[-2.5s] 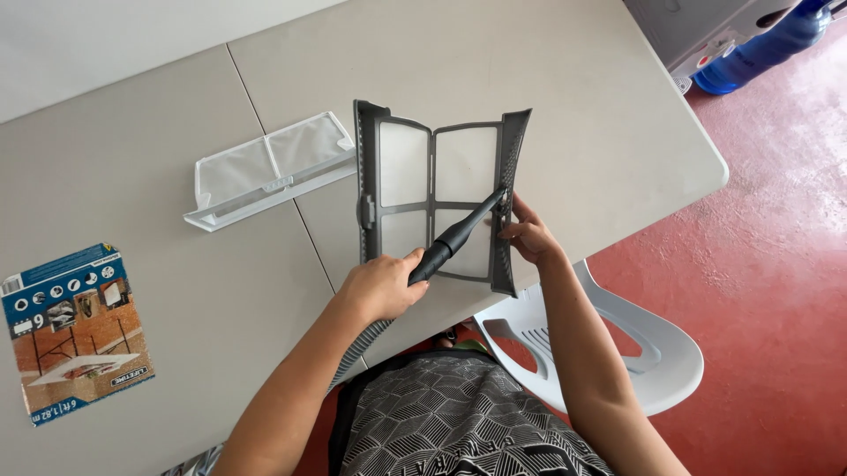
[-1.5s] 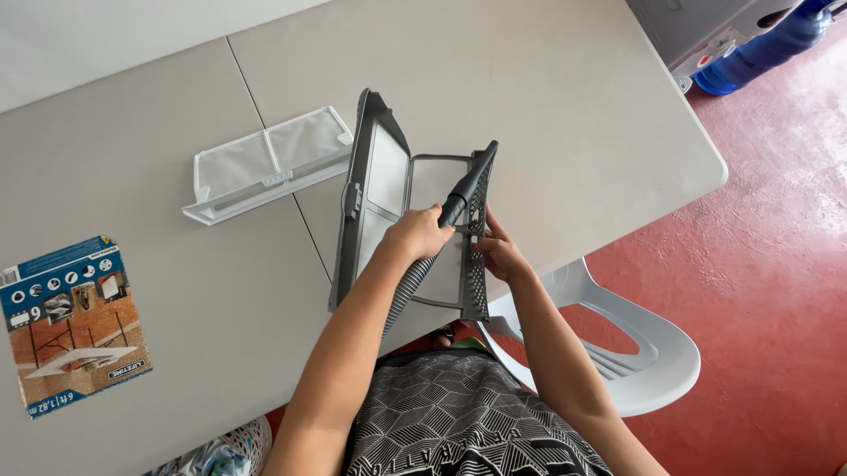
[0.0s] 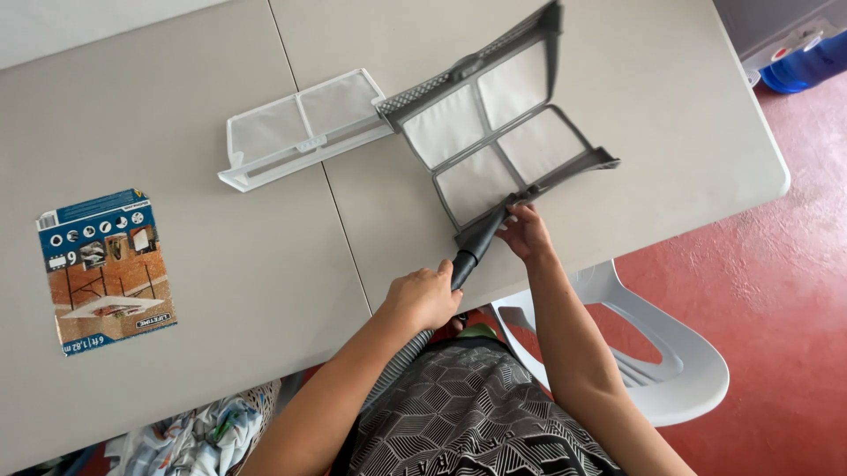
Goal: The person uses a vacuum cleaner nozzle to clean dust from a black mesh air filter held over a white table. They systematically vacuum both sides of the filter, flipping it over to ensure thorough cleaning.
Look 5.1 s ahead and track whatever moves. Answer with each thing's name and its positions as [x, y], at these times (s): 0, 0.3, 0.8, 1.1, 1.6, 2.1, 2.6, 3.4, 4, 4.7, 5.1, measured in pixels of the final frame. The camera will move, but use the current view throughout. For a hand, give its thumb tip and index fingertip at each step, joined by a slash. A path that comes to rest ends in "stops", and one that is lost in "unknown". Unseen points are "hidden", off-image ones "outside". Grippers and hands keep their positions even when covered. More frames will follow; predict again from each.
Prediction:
black-framed folding mesh filter: [491, 138] [538, 101] [519, 128] [522, 125] [519, 127] [496, 123] [506, 118] [483, 137] [497, 162] [519, 163] [523, 164]
black vacuum nozzle with gray hose: [470, 254] [477, 237] [479, 243] [465, 254] [452, 271] [443, 267] [430, 260] [410, 278] [421, 217] [424, 222] [426, 188]
left hand: [457, 292]/[442, 270] [457, 274]/[452, 242] [464, 272]/[458, 240] [446, 285]/[437, 263] [440, 308]/[426, 291] [425, 302]/[416, 277] [414, 303]/[398, 271] [390, 304]/[399, 285] [407, 259]/[402, 224] [408, 263]/[401, 230] [422, 223]/[406, 199]
right hand: [509, 207]/[516, 199] [531, 188]/[548, 165] [531, 193]/[545, 182] [526, 197]/[545, 184] [522, 200]/[544, 184] [508, 195]/[531, 176] [510, 190]/[534, 175] [509, 194]/[517, 181] [509, 197]/[517, 196] [512, 201]/[531, 207] [487, 214]/[520, 218]

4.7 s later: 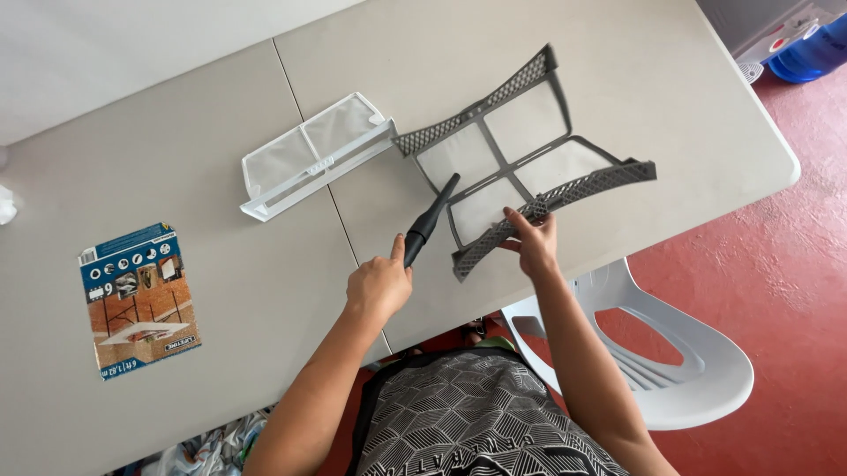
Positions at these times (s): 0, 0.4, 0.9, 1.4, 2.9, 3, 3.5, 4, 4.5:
black-framed folding mesh filter: [508, 169] [513, 170] [523, 169] [521, 144] [453, 178] [453, 176] [464, 170] [473, 168] [476, 162]
black vacuum nozzle with gray hose: [420, 233] [420, 200] [435, 193] [439, 208] [467, 244] [468, 245] [468, 233] [418, 209] [428, 202]
left hand: [406, 272]/[399, 242] [417, 233]/[402, 212] [430, 224]/[414, 204] [434, 235]/[418, 222] [450, 273]/[445, 250] [452, 274]/[447, 250] [456, 262]/[449, 235] [407, 240]/[398, 216] [419, 227]/[406, 206]
right hand: [505, 206]/[527, 211] [482, 221]/[516, 223] [485, 222]/[524, 222] [479, 221]/[529, 209] [490, 149]/[486, 128] [506, 158]/[502, 128] [512, 245]/[512, 250] [528, 239]/[524, 250] [525, 234]/[522, 244]

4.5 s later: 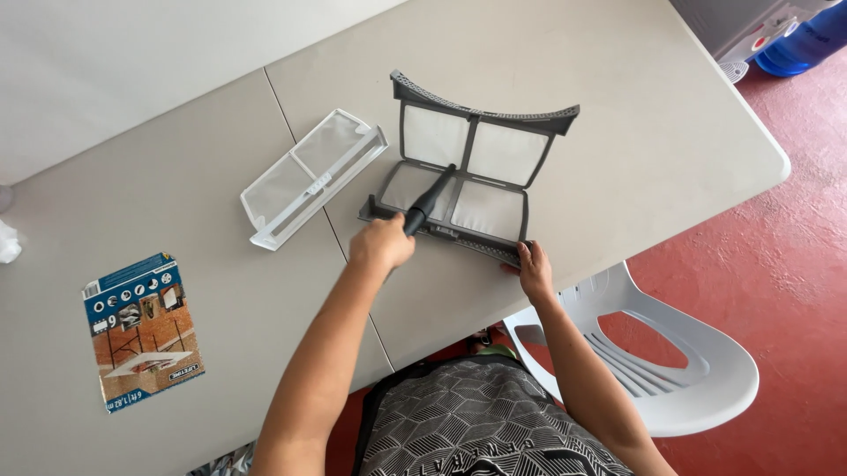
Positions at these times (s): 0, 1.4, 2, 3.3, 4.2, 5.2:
black-framed folding mesh filter: [463, 173] [450, 186] [437, 205] [442, 194] [456, 209] [474, 190]
black vacuum nozzle with gray hose: [417, 214] [485, 266] [447, 264] [476, 265] [464, 267] [479, 269]
left hand: [409, 239]/[397, 219] [446, 299]/[464, 267] [406, 280]/[427, 255] [432, 286]/[460, 260] [429, 296]/[448, 262] [459, 303]/[456, 271]
right hand: [516, 239]/[514, 250] [529, 231]/[527, 238] [528, 247]/[528, 235] [530, 228]/[523, 227] [534, 238]/[541, 236] [512, 243]/[519, 238]

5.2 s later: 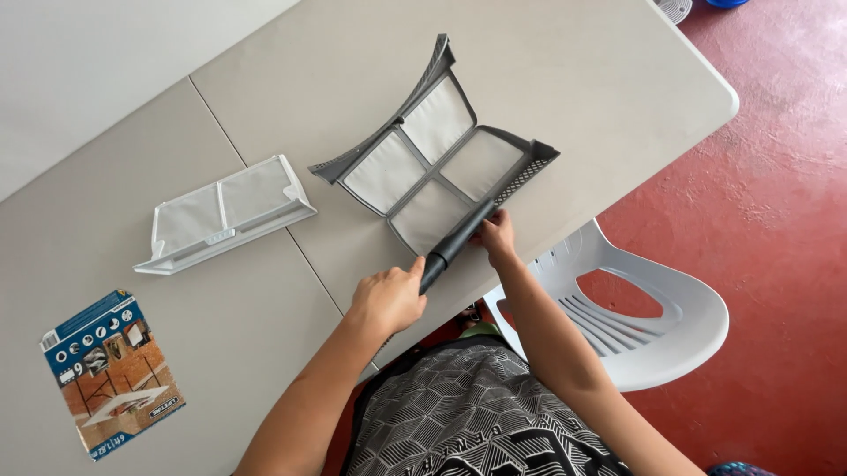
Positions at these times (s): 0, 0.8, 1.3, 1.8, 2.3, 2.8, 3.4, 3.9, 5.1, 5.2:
black-framed folding mesh filter: [433, 172] [434, 172] [433, 188] [430, 203] [435, 192] [434, 163] [429, 154] [432, 152] [433, 120] [434, 118]
black vacuum nozzle with gray hose: [439, 258] [425, 223] [433, 201] [444, 221] [459, 252] [443, 265] [423, 262] [426, 269] stops
left hand: [423, 296]/[418, 263] [396, 260]/[398, 225] [407, 235]/[409, 206] [420, 252]/[420, 225] [438, 291]/[433, 259] [434, 307]/[420, 280] [409, 303]/[395, 274] [414, 322]/[402, 281] [397, 302]/[389, 279] [401, 308]/[395, 280]
right hand: [479, 220]/[486, 214] [491, 201]/[492, 188] [494, 194]/[495, 184] [503, 191]/[493, 178] [497, 178]/[499, 171] [488, 193]/[483, 195] [465, 194]/[474, 195] [464, 187]/[472, 189] [477, 166]/[483, 159] [474, 162]/[478, 155]

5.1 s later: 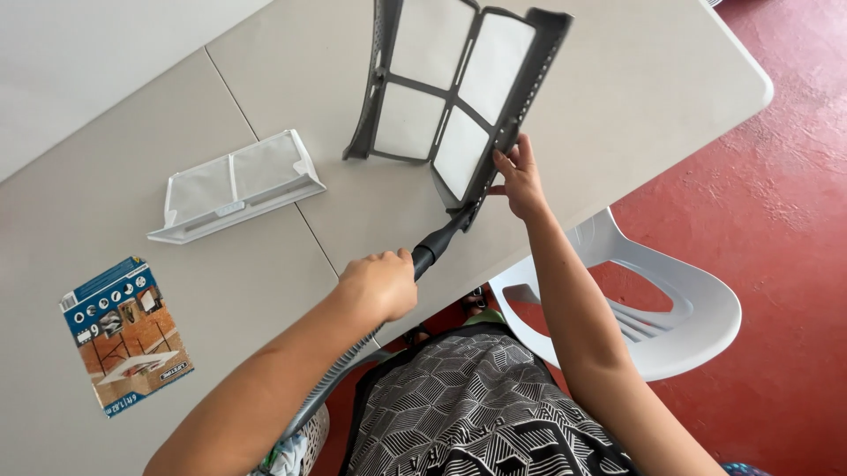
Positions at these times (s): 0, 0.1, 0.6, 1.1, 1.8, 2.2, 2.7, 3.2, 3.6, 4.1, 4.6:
black-framed folding mesh filter: [451, 97] [453, 94] [450, 90] [427, 102] [419, 98] [460, 104] [479, 142] [463, 164] [448, 156] [485, 160] [469, 158]
black vacuum nozzle with gray hose: [427, 251] [432, 254] [422, 254] [420, 242] [439, 247] [408, 257] [405, 220] [347, 248] [360, 233] [367, 258] [380, 233]
left hand: [403, 282]/[397, 259] [407, 289]/[403, 260] [397, 293]/[393, 263] [405, 274]/[397, 270] [421, 290]/[418, 256] [388, 312]/[381, 273] [396, 261]/[384, 235] [343, 295]/[327, 266] [356, 276]/[338, 250] [353, 308]/[350, 263] [371, 274]/[371, 240]
right hand: [495, 148]/[501, 141] [491, 144]/[496, 136] [489, 152]/[495, 148] [482, 154]/[488, 148] [476, 150]/[483, 147] [503, 135]/[509, 132] [503, 135]/[514, 135] [423, 196]/[446, 150] [446, 189]/[432, 160] [470, 199]/[514, 172] [478, 187]/[506, 158]

